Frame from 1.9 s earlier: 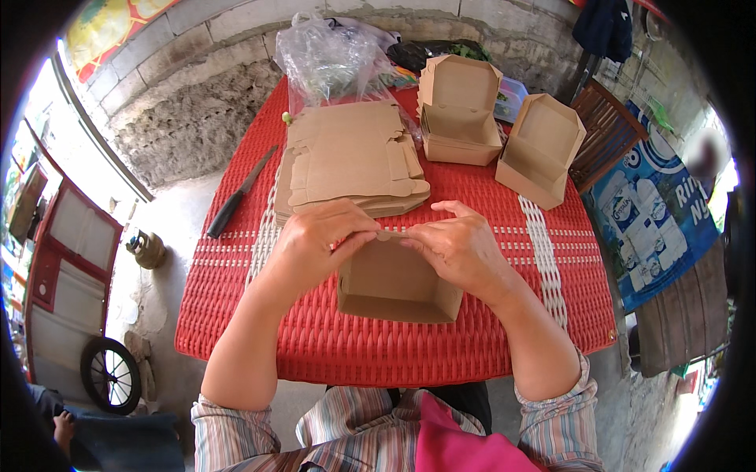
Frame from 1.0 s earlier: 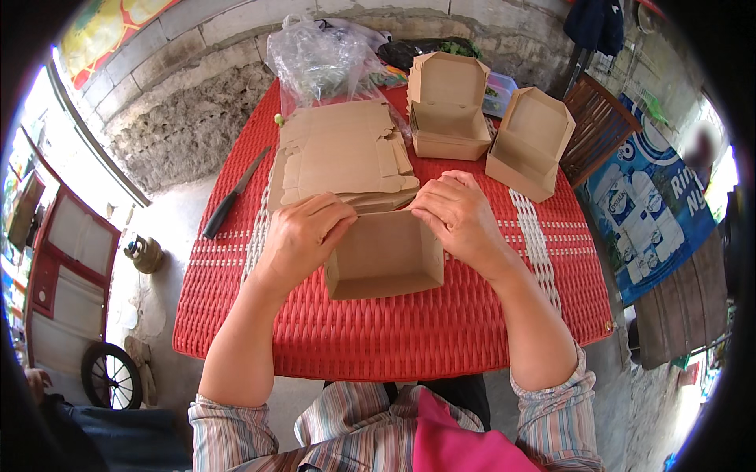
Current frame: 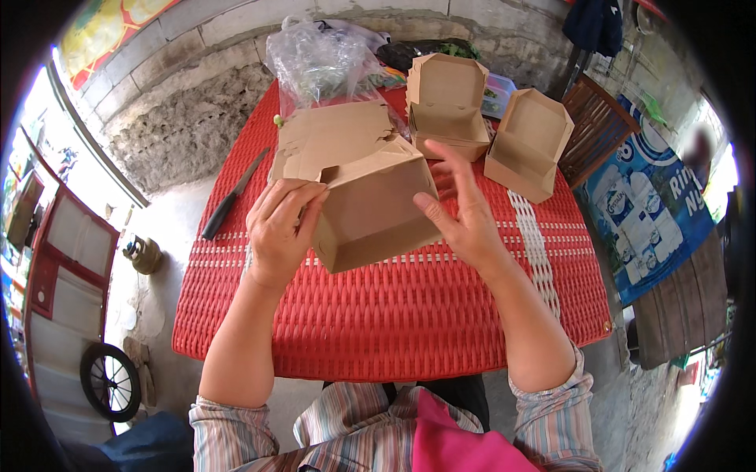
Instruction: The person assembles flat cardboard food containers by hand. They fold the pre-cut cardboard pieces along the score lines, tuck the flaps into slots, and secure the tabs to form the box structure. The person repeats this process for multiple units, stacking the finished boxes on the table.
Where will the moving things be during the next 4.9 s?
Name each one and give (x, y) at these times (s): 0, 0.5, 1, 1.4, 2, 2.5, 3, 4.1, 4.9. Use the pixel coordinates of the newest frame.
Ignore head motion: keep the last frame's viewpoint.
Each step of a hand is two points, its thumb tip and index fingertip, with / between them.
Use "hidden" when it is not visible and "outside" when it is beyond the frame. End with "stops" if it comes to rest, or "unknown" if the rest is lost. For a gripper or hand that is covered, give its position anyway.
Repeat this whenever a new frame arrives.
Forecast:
folded cardboard food box: (373, 206) (497, 109) (538, 134) (538, 130) (541, 131) (553, 110) (376, 162) (357, 199) (364, 202)
stack of nested cardboard boxes: (527, 147) (527, 147) (527, 147) (527, 147) (518, 169) (529, 129) (361, 178) (357, 204) (365, 208)
left hand: (319, 196)/(319, 190) (332, 197)/(320, 162) (334, 211)/(325, 180) (331, 213)/(325, 182) (336, 211)/(333, 186) (348, 206)/(351, 183) (290, 168)/(292, 149) (308, 180)/(288, 162) (319, 183)/(294, 160)
right hand: (425, 193)/(425, 150) (531, 154)/(541, 117) (566, 159)/(568, 128) (506, 177)/(509, 157) (529, 180)/(522, 165) (519, 156)/(516, 142) (398, 247)/(382, 242) (412, 209)/(408, 198) (418, 189)/(424, 154)

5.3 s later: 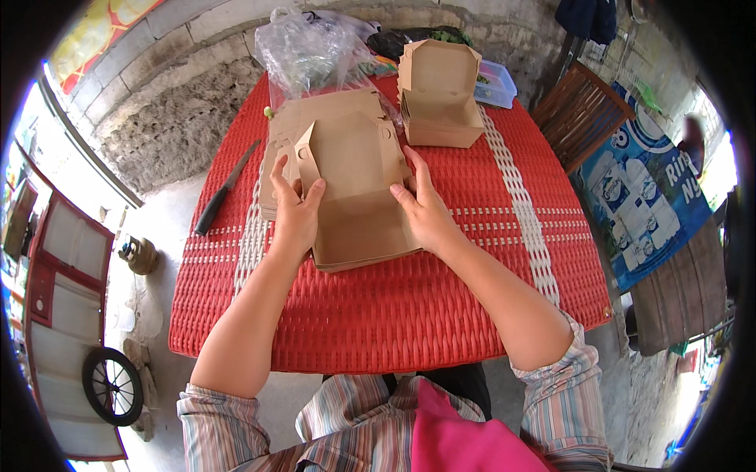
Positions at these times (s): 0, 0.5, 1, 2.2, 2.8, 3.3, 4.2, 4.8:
folded cardboard food box: (354, 195) (465, 111) (521, 139) hidden hidden hidden hidden hidden
stack of nested cardboard boxes: (354, 198) (462, 115) (519, 143) stops
flat cardboard box blank: (331, 109) (331, 109) (331, 109) (334, 156) (364, 178) (416, 297) (414, 264) (414, 267)
left hand: (320, 180)/(287, 155) (317, 181)/(308, 153) (327, 189)/(321, 169) (344, 213)/(346, 192) (344, 240)/(353, 215) (398, 379)/(408, 362) (398, 336)/(399, 326) (376, 369)/(383, 347)
right hand: (394, 185)/(409, 148) (501, 127)/(514, 103) (550, 147)/(552, 143) (427, 282)/(421, 263) (445, 291)/(445, 259) (451, 364)/(441, 353) (414, 364)/(416, 335) (439, 355)/(442, 336)

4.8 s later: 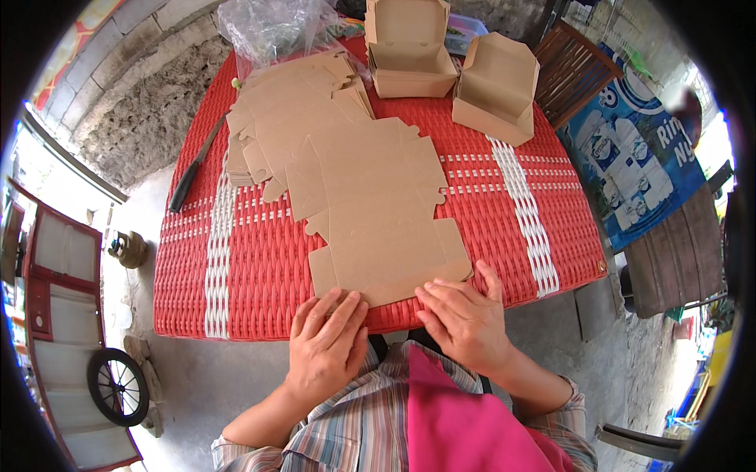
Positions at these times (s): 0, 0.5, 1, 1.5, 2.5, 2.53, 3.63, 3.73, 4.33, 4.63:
flat cardboard box blank: (378, 212) (380, 217) (396, 290) (395, 255) (400, 252) (400, 254) (390, 311) (390, 311) (373, 251) (378, 247)
left hand: (355, 331)/(361, 306) (342, 310)/(329, 297) (345, 377)/(354, 359) (355, 287)/(300, 237) (367, 334)/(373, 300) (363, 335)/(369, 300) (325, 354)/(350, 347) (323, 348)/(355, 337) (344, 285)/(272, 233) (341, 284)/(331, 252)
right hand: (421, 312)/(422, 292) (450, 303)/(457, 271) (469, 322)/(443, 311) (457, 281)/(475, 248) (412, 323)/(408, 302) (419, 321)/(415, 302) (461, 319)/(446, 303) (455, 320)/(441, 305) (435, 267)/(452, 260) (435, 278)/(430, 261)

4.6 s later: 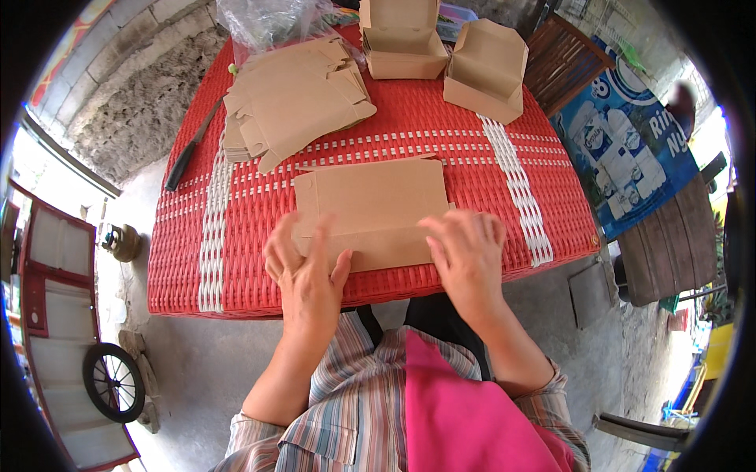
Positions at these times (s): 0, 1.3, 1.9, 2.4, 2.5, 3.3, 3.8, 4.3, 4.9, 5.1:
flat cardboard box blank: (373, 215) (376, 212) (385, 288) (387, 284) (402, 202) (370, 183) (372, 181) (371, 184) (383, 181) (440, 152)
left hand: (336, 255)/(327, 221) (323, 268)/(309, 248) (321, 332)/(327, 325) (317, 300)/(334, 252) (325, 278)/(323, 233) (328, 247)/(317, 195) (359, 285)/(365, 246) (333, 288)/(339, 254) (318, 289)/(325, 256) (324, 313)/(330, 281)
right hand: (430, 248)/(425, 229) (433, 258)/(449, 234) (460, 299)/(446, 290) (442, 293)/(427, 263) (437, 277)/(432, 246) (424, 209)/(447, 144) (390, 272)/(385, 245) (414, 266)/(415, 248) (453, 212)/(465, 205) (482, 251)/(480, 227)

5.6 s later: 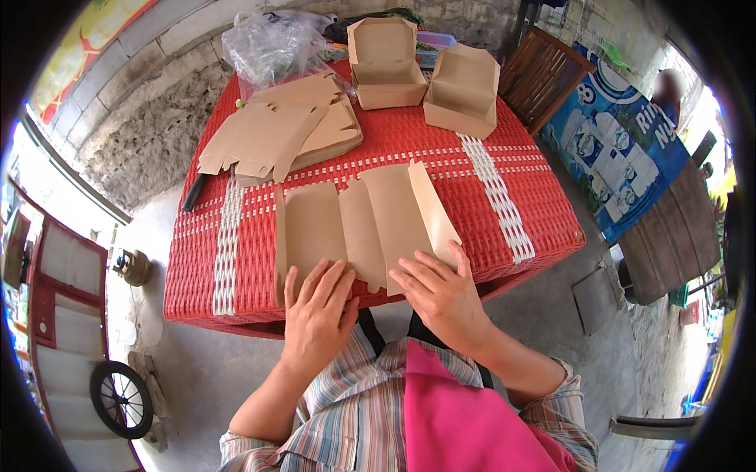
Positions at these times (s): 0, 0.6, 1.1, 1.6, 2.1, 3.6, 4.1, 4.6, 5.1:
flat cardboard box blank: (364, 230) (374, 232) (384, 220) (385, 215) (387, 218) (360, 235) stops
left hand: (352, 306)/(351, 273) (328, 313)/(320, 287) (330, 311)/(326, 294) (318, 278)/(311, 256) (340, 316)/(337, 282) (365, 298)/(360, 282) (362, 270)/(361, 256) (384, 309)/(382, 271) (376, 305)/(383, 268)
right hand: (412, 294)/(397, 273) (432, 285)/(427, 266) (376, 300)/(363, 287) (353, 268)/(354, 261) (358, 296)/(360, 279) (426, 294)/(408, 278) (410, 246)/(401, 226) (420, 289)/(405, 268) (450, 286)/(442, 261)

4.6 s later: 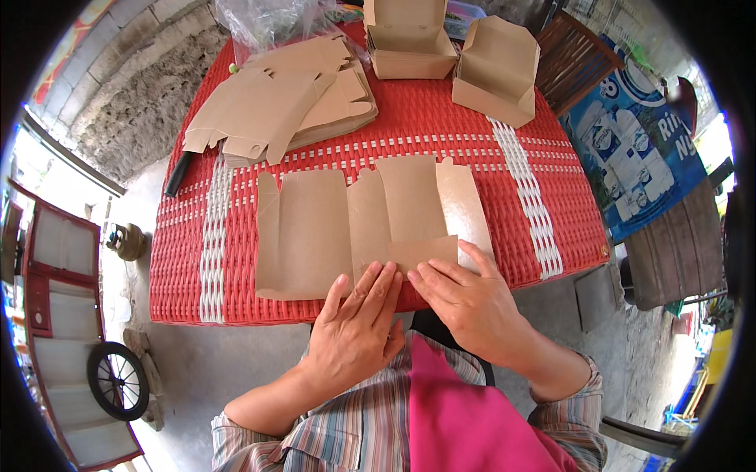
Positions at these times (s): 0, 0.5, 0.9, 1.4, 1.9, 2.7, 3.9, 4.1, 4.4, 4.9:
flat cardboard box blank: (370, 228) (371, 226) (368, 224) (369, 226) (398, 301) (455, 240) (453, 219) (454, 226) (453, 226) (439, 222)
left hand: (394, 321)/(395, 277) (385, 314)/(396, 273) (384, 312)/(395, 272) (388, 312)/(399, 272) (368, 342)/(380, 347) (367, 313)/(383, 287) (379, 299)/(383, 276) (394, 325)/(393, 286) (387, 324)/(386, 284) (357, 314)/(355, 278)
right hand: (437, 302)/(421, 276) (470, 299)/(464, 270) (471, 263)/(473, 255) (488, 275)/(475, 266) (520, 272)/(540, 226) (477, 295)/(457, 266) (426, 260)/(413, 232) (420, 300)/(404, 273) (422, 311)/(411, 280) (458, 300)/(456, 262)

